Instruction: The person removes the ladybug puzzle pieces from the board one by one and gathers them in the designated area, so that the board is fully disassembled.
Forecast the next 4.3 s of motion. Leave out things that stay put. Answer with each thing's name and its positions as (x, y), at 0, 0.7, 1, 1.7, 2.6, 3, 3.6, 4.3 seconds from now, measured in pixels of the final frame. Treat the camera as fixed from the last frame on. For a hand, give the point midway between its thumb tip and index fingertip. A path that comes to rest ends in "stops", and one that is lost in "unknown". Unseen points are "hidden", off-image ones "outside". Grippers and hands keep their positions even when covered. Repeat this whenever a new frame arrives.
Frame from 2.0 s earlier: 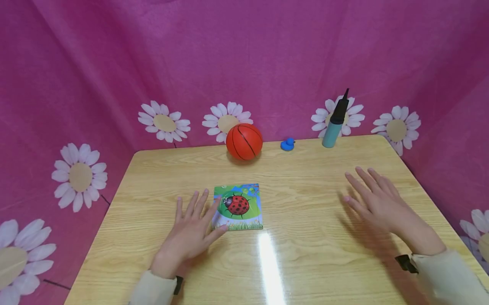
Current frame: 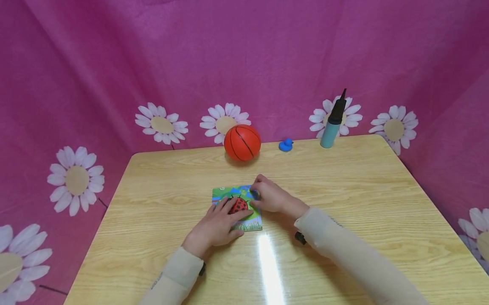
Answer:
blue corner puzzle piece with green spots: (250, 191) (249, 191) (249, 191) (249, 191) (249, 191) (260, 189) (310, 185) (333, 183)
right hand: (253, 195) (253, 193) (254, 193) (254, 192) (253, 192) (266, 187) (311, 180) (333, 181)

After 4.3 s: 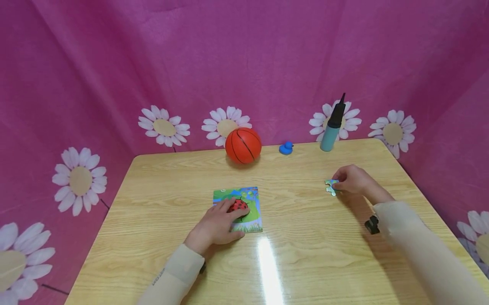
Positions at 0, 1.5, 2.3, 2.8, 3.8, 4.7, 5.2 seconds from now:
blue, green and red edge puzzle piece: (235, 195) (235, 195) (235, 195) (236, 195) (236, 194) (256, 187) (294, 186)
right hand: (333, 183) (280, 180) (243, 196) (242, 195) (242, 195) (260, 184) (296, 184)

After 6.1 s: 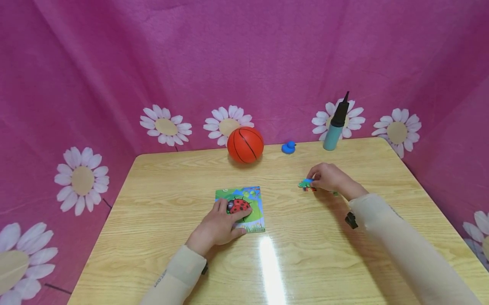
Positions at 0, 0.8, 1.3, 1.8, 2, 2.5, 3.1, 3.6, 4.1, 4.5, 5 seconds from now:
green corner puzzle piece with blue stripe: (222, 195) (222, 195) (222, 195) (222, 195) (222, 195) (222, 195) (222, 196) (222, 196) (224, 197) (226, 196) (251, 191)
right hand: (309, 183) (305, 180) (280, 184) (245, 199) (237, 200) (232, 199) (229, 196) (229, 196) (229, 196) (229, 194) (250, 188)

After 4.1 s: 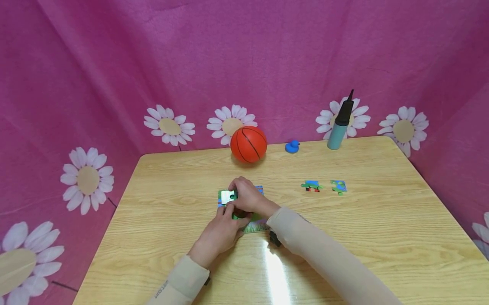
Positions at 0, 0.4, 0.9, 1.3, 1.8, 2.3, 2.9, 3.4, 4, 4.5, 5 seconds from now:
green corner puzzle piece with blue stripe: (227, 197) (229, 196) (254, 190) (280, 186) (288, 189) stops
right hand: (232, 195) (232, 194) (253, 187) (279, 182) (288, 186) (288, 186) (278, 187) (256, 201) (255, 206) stops

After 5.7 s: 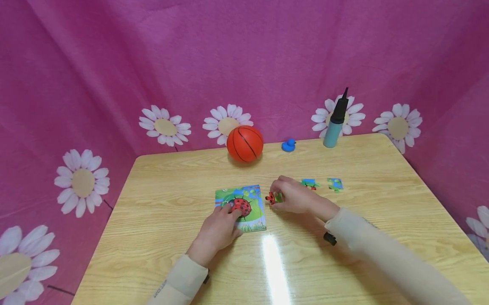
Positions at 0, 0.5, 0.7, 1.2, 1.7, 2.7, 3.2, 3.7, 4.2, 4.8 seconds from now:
red and light green edge puzzle piece: (274, 198) (313, 201) (330, 203) (341, 204) stops
red puzzle piece with black spots: (239, 207) (239, 207) (239, 207) (239, 207) (239, 207) (239, 207) (239, 207) (237, 206) (238, 205) (263, 198)
left hand: (245, 221) (244, 221) (244, 220) (244, 221) (245, 221) (253, 223) (254, 228) stops
right hand: (274, 199) (312, 203) (327, 204) (338, 205) (325, 192) (255, 196) (238, 205) (238, 204) (240, 202) (263, 194)

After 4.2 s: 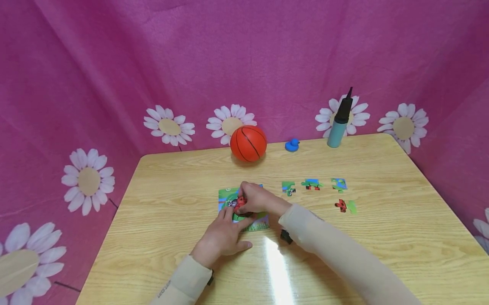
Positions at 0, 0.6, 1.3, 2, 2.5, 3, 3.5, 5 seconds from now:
red puzzle piece with black spots: (241, 204) (266, 198) (315, 205) (317, 207) stops
right hand: (243, 202) (266, 194) (310, 200) (313, 201) (299, 194) (262, 198) (237, 208) (234, 208)

